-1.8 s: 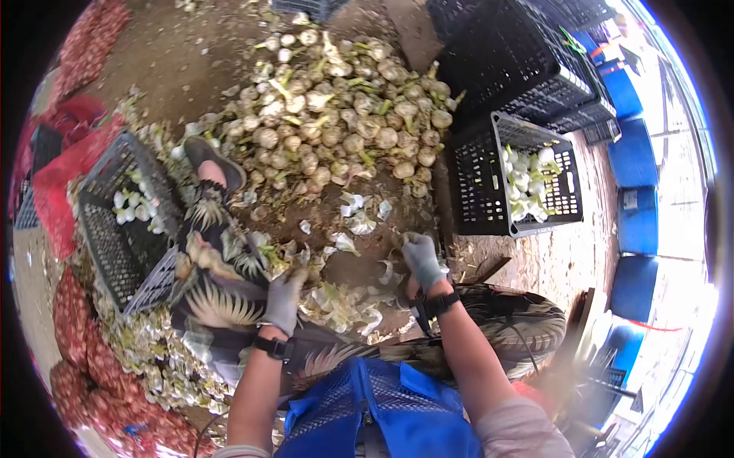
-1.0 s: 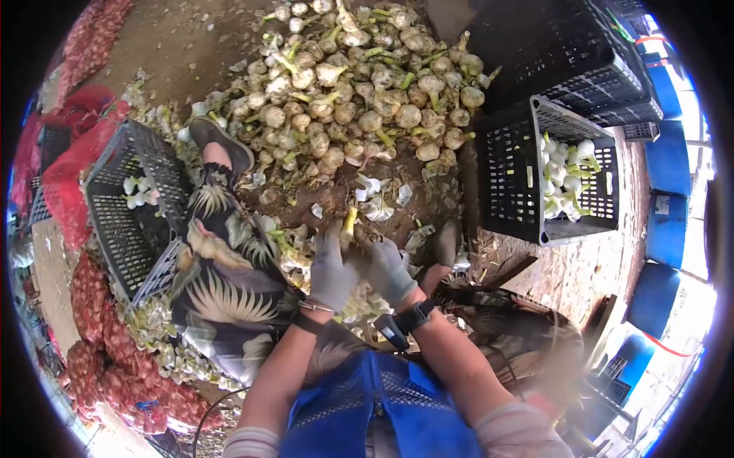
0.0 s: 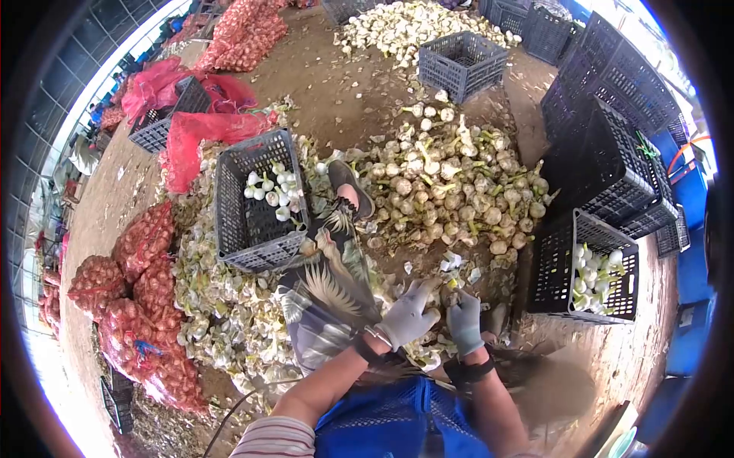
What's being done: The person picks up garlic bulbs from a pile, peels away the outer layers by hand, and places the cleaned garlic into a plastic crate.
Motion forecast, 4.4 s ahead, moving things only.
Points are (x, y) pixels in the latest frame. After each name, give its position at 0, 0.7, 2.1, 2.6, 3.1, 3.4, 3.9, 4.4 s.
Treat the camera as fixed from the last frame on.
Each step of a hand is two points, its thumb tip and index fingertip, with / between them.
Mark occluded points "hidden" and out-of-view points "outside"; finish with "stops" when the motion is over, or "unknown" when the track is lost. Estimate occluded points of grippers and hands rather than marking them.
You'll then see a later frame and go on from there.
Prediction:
garlic bulb with green stem: (440, 295) (424, 312) (454, 298) (313, 205) hidden hidden hidden hidden
large garlic bulb with green stem: (498, 246) (498, 246) (498, 246) (498, 246) (483, 256) (435, 273) (424, 285) (426, 288)
left hand: (431, 309)/(435, 279) (425, 290)/(437, 308) (420, 319)/(416, 309) (326, 221)/(342, 212) (427, 250)/(431, 251) (441, 277)/(436, 264) (431, 294)/(424, 260) (426, 287)/(427, 269)
right hand: (450, 298)/(446, 289) (448, 306)/(442, 292) (477, 286)/(465, 289) (488, 261)/(491, 249) (486, 262)/(488, 249) (455, 283)/(453, 266) (449, 286)/(443, 276) (445, 286)/(439, 277)

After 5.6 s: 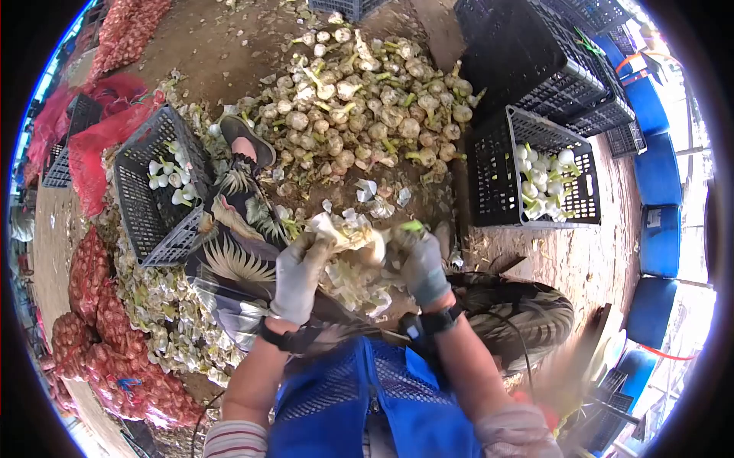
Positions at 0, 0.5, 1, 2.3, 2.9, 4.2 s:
large garlic bulb with green stem: (369, 246) (377, 256) (380, 233) (398, 242) (403, 257) (378, 255)
left hand: (329, 246)/(336, 246) (361, 251)/(361, 240) (348, 257)/(349, 250) (367, 282)/(355, 273) (362, 274)/(360, 264) (393, 277)/(372, 230)
right hand: (397, 232)/(391, 230) (401, 234)/(394, 227) (404, 229)/(399, 219) (419, 224)/(413, 223) (422, 237)/(416, 237) (412, 251)/(400, 241)

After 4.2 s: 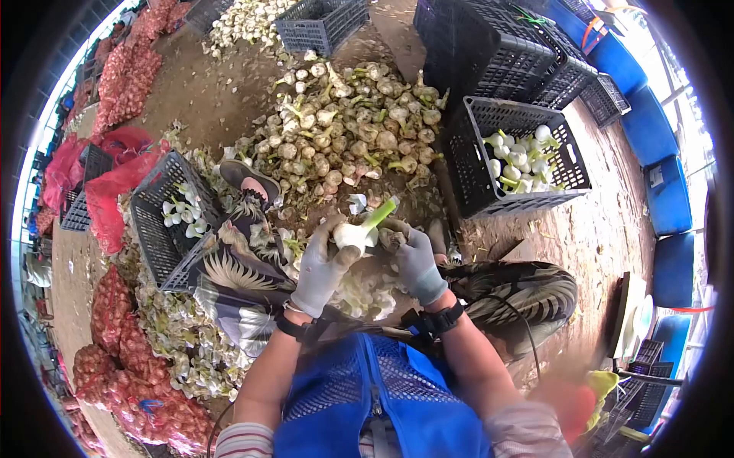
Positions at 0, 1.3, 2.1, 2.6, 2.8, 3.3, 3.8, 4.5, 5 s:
large garlic bulb with green stem: (351, 238) (385, 218) (466, 160) hidden hidden hidden hidden hidden hidden
garlic bulb with green stem: (408, 165) (408, 165) (408, 165) (400, 175) (397, 179) (337, 223) (315, 238) (340, 238) (342, 226)
left hand: (361, 251)/(344, 219) (293, 255)/(306, 253) (351, 268)/(349, 263) (342, 233)/(339, 222) (347, 226)/(344, 213) (342, 230)/(328, 204) (311, 239)/(310, 218) (322, 230)/(336, 226) (348, 240)/(335, 212)
right hand: (382, 232)/(373, 226) (401, 201)/(391, 205) (482, 169)/(464, 164) (397, 169)/(394, 161) (397, 171)/(399, 167) (352, 212)/(352, 211) (330, 231)/(325, 223) (353, 220)/(351, 216) (369, 206)/(363, 210)

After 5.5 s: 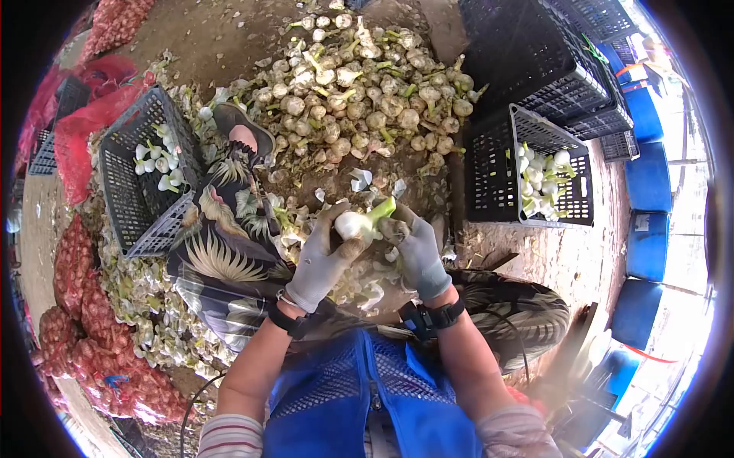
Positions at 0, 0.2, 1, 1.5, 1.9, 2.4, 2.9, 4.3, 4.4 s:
garlic bulb with green stem: (351, 226) (345, 238) (392, 239) (400, 233) (389, 236) hidden hidden hidden hidden
small garlic bulb with green stem: hidden hidden hidden hidden hidden hidden (354, 223) (357, 252) (358, 252)
left hand: (360, 242)/(345, 207) (346, 238)/(342, 216) (357, 282)/(355, 279) (385, 285)/(380, 275) (366, 255)/(371, 225) (351, 227)/(348, 225) (360, 217)/(355, 197) (350, 225)/(377, 233) (350, 230)/(367, 228)
right hand: (384, 226)/(375, 213) (379, 243)/(366, 222) (409, 224)/(405, 219) (413, 221)/(401, 222) (418, 209)/(403, 214) (384, 175)/(385, 156) (381, 187)/(371, 184) (393, 245)/(385, 215) (380, 249)/(372, 231)

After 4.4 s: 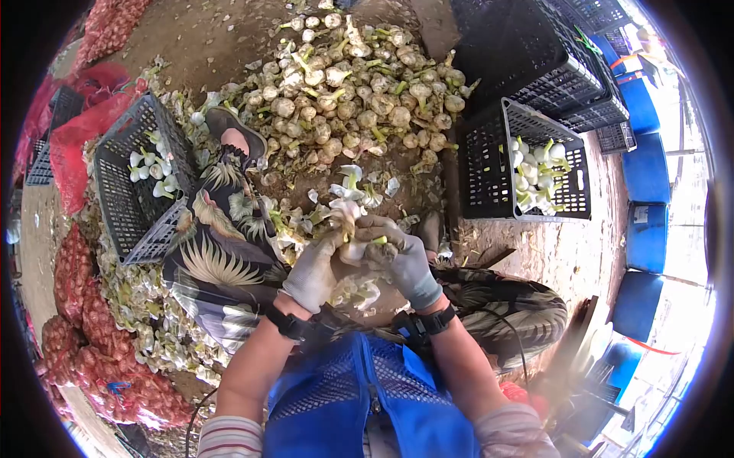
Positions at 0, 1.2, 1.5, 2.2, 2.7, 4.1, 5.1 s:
small garlic bulb with green stem: (352, 252) (364, 234) (383, 226) (167, 194) (167, 194) hidden hidden
garlic bulb with green stem: hidden hidden hidden hidden (327, 208) (336, 247) (329, 228)
left hand: (339, 231)/(357, 228) (356, 240)/(361, 251) (340, 261)/(335, 244) (245, 179)/(254, 175) (328, 213)/(316, 180) (321, 227)/(332, 224) (312, 226)/(313, 210)
right hand: (370, 249)/(362, 231) (387, 217)/(382, 219) (395, 214)/(384, 212) (345, 131)/(354, 114) (349, 185)/(344, 177) (353, 238)/(347, 216) (338, 236)/(330, 218)

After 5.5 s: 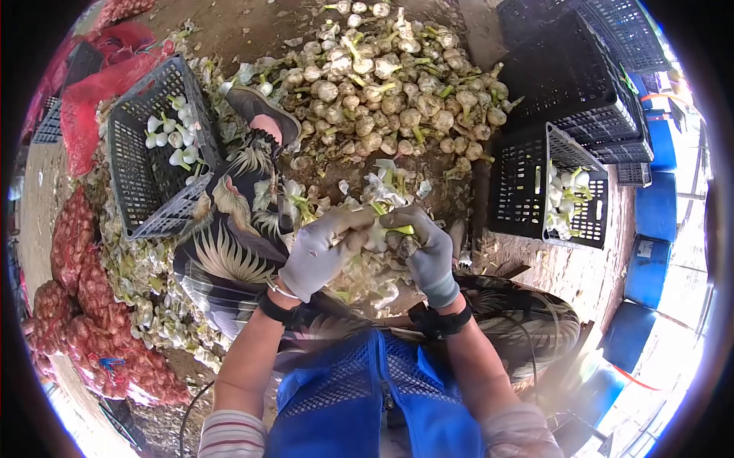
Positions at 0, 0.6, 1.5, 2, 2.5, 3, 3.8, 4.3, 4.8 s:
garlic bulb with green stem: (375, 236) (385, 237) (410, 219) (173, 191) (166, 176) stops
unpeeled garlic bulb: hidden hidden hidden hidden (366, 173) (377, 160) stops
garlic bulb with yellowish stem: hidden hidden hidden hidden hidden (310, 185) (341, 205) (376, 234) (380, 229)
left hand: (362, 235)/(367, 217) (370, 229)/(371, 219) (366, 276)/(361, 259) (179, 170)/(207, 140) (358, 205)/(341, 178) (302, 176)/(307, 173) (349, 204)/(346, 187) (391, 249)/(378, 212) (386, 229)/(380, 208)
right hand: (394, 234)/(389, 222) (400, 221)/(393, 216) (419, 212)/(406, 202) (372, 159)/(379, 144) (379, 174)/(373, 168) (376, 185)/(377, 180) (357, 220)/(349, 181) (402, 232)/(395, 222) (407, 234)/(399, 222)

